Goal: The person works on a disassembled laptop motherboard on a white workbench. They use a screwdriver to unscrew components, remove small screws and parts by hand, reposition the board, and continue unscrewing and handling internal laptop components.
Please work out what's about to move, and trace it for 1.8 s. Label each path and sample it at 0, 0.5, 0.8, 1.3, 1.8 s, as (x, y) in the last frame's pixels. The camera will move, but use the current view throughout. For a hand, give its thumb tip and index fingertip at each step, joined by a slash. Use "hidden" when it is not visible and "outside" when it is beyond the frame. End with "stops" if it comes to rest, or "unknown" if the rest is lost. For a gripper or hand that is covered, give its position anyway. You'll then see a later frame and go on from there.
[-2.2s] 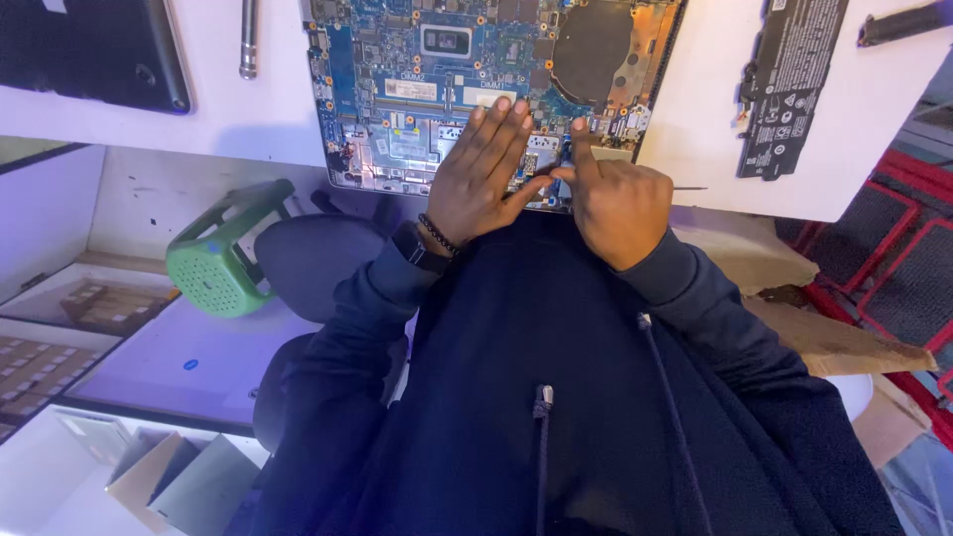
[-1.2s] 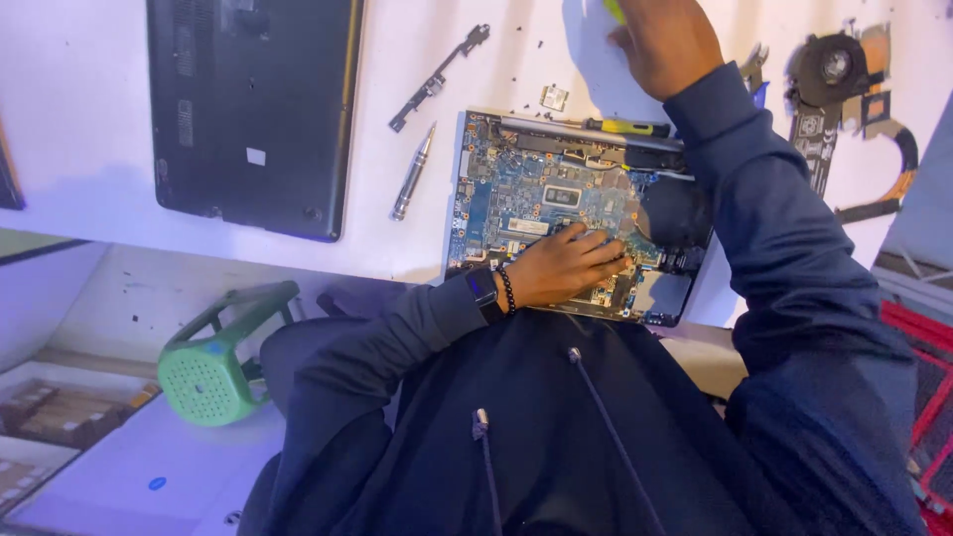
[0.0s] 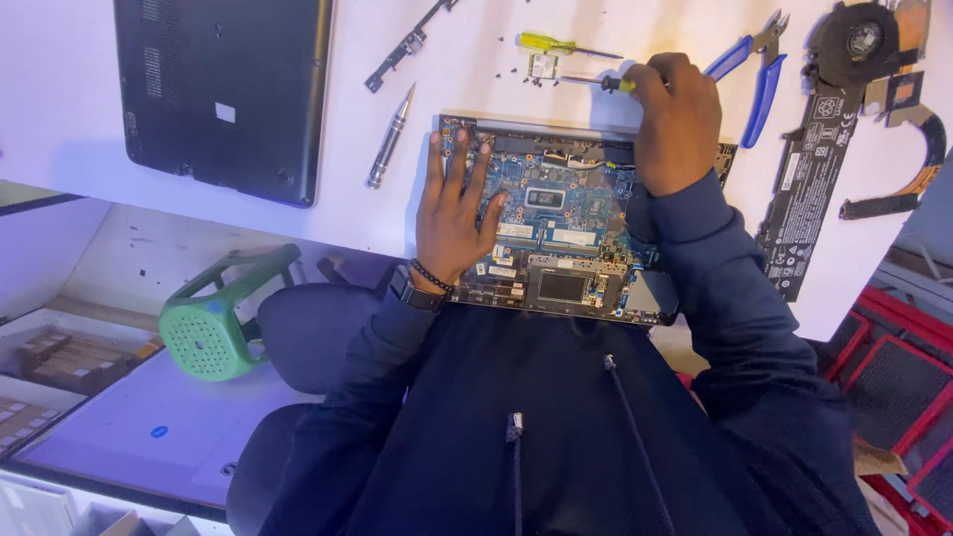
yellow and black screwdriver: (616, 85) (658, 76) stops
small wireless card with white label: (542, 65) (534, 67) (527, 64) (544, 103) (564, 147)
left hand: (501, 195)/(485, 147) (479, 194)/(457, 155) (448, 192)/(436, 158) (468, 182)/(463, 148) (486, 146)/(488, 132)
right hand: (648, 90)/(634, 69) (564, 75)/(563, 58) (550, 60)/(547, 56) (576, 97)/(565, 92) (583, 141)/(564, 124)

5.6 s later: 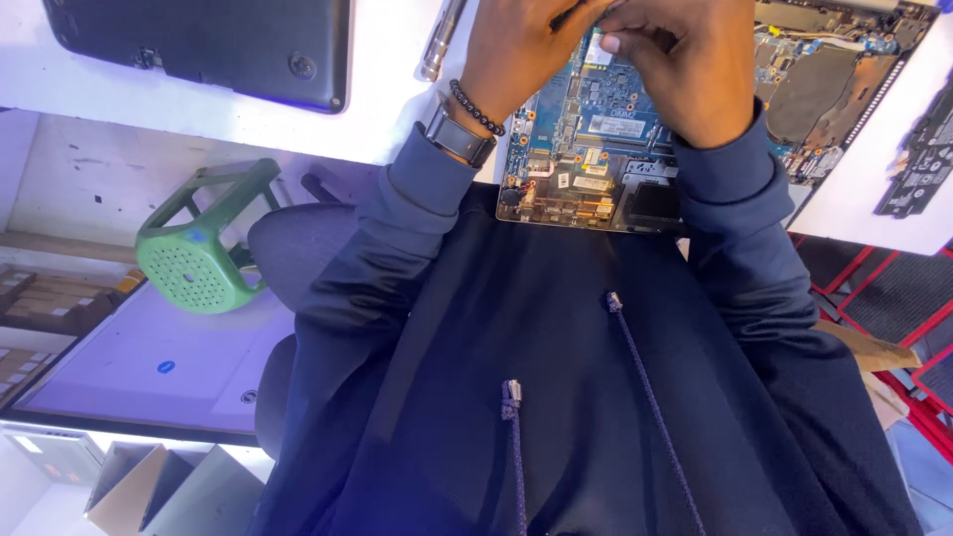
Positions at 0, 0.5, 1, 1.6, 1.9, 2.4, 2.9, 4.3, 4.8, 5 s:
open laptop with blue motherboard: (688, 107) (688, 107) (688, 107) (705, 119) (700, 120) (685, 118) (692, 122) (715, 130) stops
small wireless card with white label: (600, 48) (644, 27) (672, 84) (895, 143) (887, 161) (888, 170) (902, 176) (847, 120) (838, 123) (838, 124)
right hand: (609, 31)/(612, 33) (663, 17)/(665, 31) (690, 70)/(696, 54) (864, 147)/(923, 123) (856, 168)/(913, 148) (858, 180)/(910, 152) (877, 187)/(918, 163) (833, 128)/(867, 101) stops

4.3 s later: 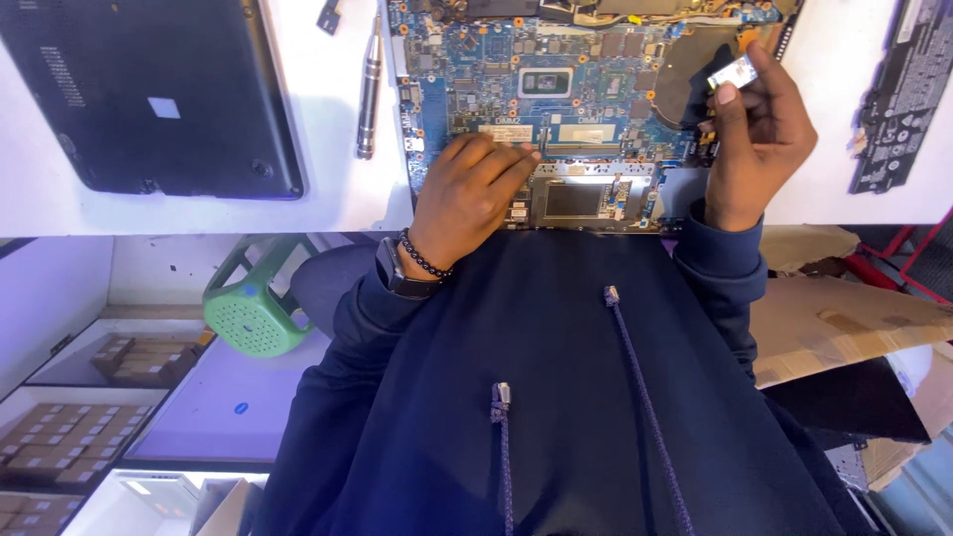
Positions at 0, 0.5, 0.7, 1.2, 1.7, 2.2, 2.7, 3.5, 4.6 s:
small wireless card with white label: (733, 74) (733, 79) (734, 80) (564, 95) (488, 49) (489, 48) (488, 52) (487, 51) (496, 55)
left hand: (516, 171)/(539, 154) (471, 151)/(481, 132) (453, 128)/(449, 106) (454, 131)/(445, 102) (446, 70)/(463, 23) (442, 69)/(461, 21) (426, 74)/(470, 25) (424, 69)/(478, 23) (468, 98)/(498, 62)
right hand: (725, 85)/(757, 50) (734, 86)/(760, 53) (739, 86)/(764, 53) (573, 96)/(590, 84) (501, 37)/(504, 31) (502, 34)/(506, 31) (498, 38)/(503, 41) (496, 35)/(495, 33) (639, 82)/(641, 60)

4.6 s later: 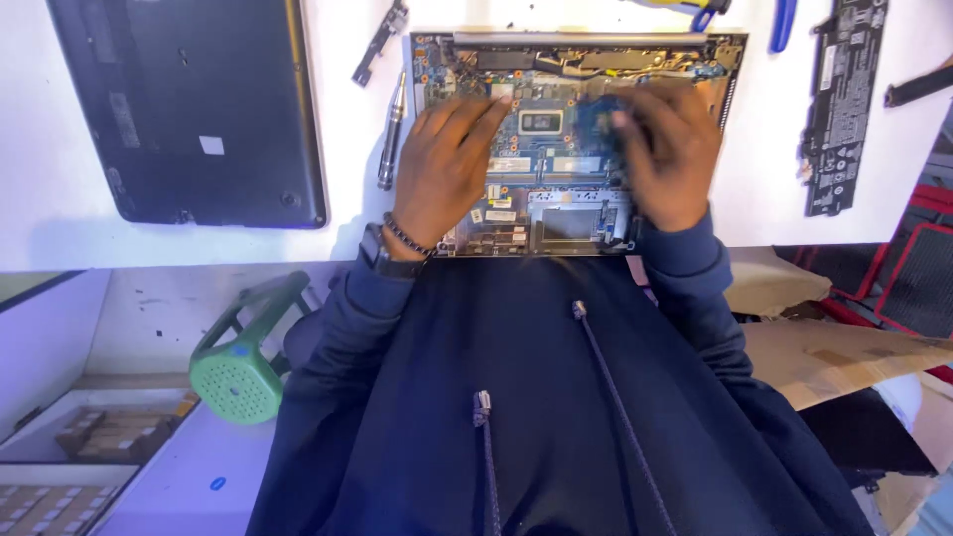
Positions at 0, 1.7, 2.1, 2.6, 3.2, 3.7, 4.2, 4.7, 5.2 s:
translucent yellow-green screwdriver: hidden hidden (803, 75) (762, 112) (746, 148) (714, 178) (744, 166) (780, 182) (778, 169)
left hand: (480, 131)/(506, 99) (539, 43)/(524, 24) outside outside (634, 159)/(640, 142) (611, 158)/(617, 153) (602, 109)/(603, 101) outside outside
right hand: (621, 109)/(622, 94) outside (756, 106)/(769, 84) (728, 133)/(739, 113) (707, 148)/(779, 121) (676, 169)/(740, 165) (710, 158)/(777, 158) (739, 176)/(804, 177) (740, 164)/(798, 163)

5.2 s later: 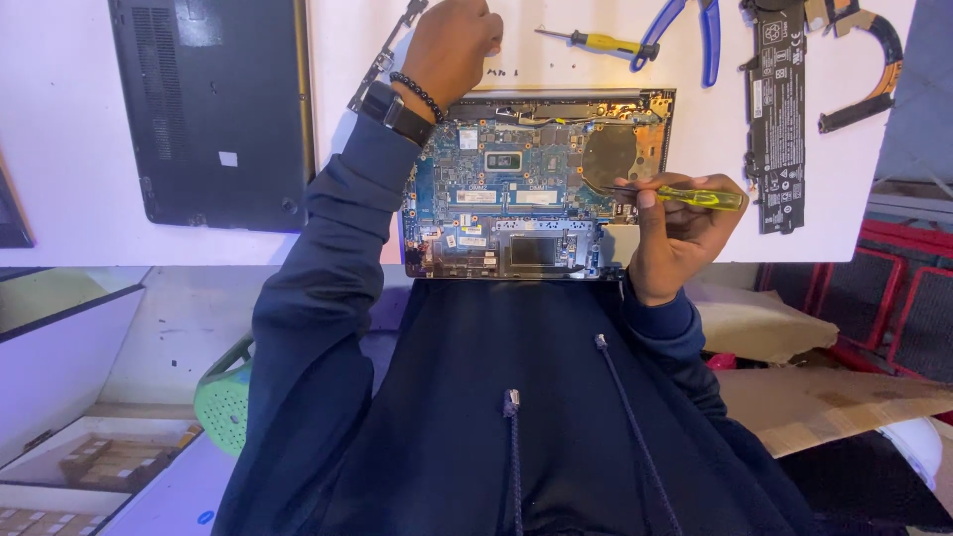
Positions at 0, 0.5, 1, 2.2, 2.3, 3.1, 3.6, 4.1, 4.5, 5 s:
translucent yellow-green screwdriver: (679, 194) (677, 190) (626, 217) (562, 126) (552, 117) (463, 110) (456, 109) (450, 117) (449, 111) (456, 108)
left hand: (491, 35)/(487, 43) (550, 106)/(558, 110) (549, 164)/(564, 163) (472, 199)/(469, 180) (478, 197)/(478, 179) (486, 179)/(483, 142) stops
right hand: (649, 190)/(694, 188) (646, 182)/(697, 192) (594, 202)/(646, 218) (533, 131)/(596, 80) (527, 121)/(578, 77) (461, 111)/(459, 84) (460, 108)/(449, 83) (448, 115)/(438, 107) (441, 104)/(442, 109) (449, 118)/(467, 97)

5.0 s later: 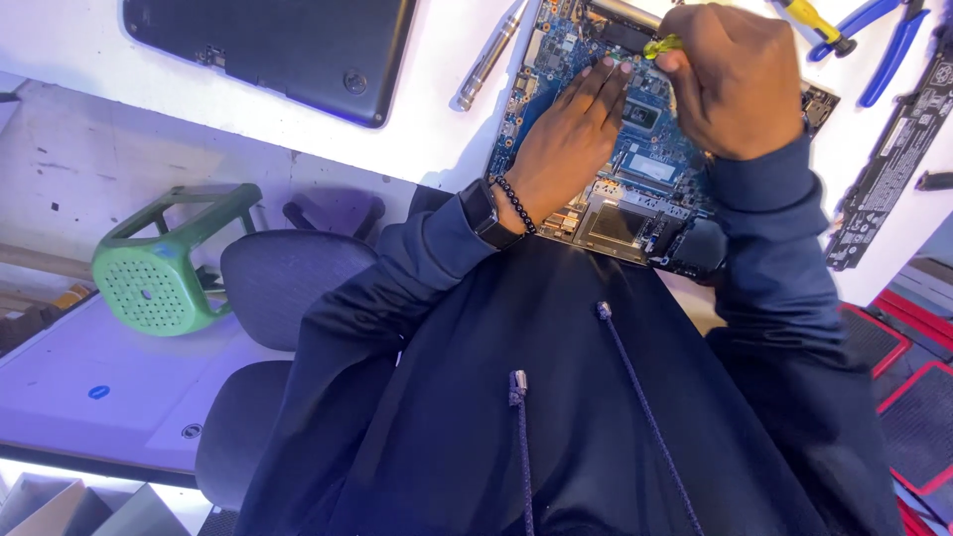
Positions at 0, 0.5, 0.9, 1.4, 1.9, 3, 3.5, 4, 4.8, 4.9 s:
translucent yellow-green screwdriver: (658, 48) (666, 46) (667, 48) (657, 29) (659, 35) (665, 39) (679, 42) (680, 54) (670, 54) hidden
left hand: (607, 130)/(626, 87) (626, 90)/(634, 74) (673, 55)/(677, 28) (662, 56)/(667, 11) (663, 57)/(681, 7) (636, 46)/(672, 28) (606, 88)/(607, 88) (604, 94)/(614, 66) (655, 65)/(671, 41) (615, 62)/(656, 49)
right hand: (653, 60)/(671, 36) (640, 29)/(719, 65) (658, 35)/(707, 61) (645, 52)/(648, 42) (636, 39)/(640, 24) unknown

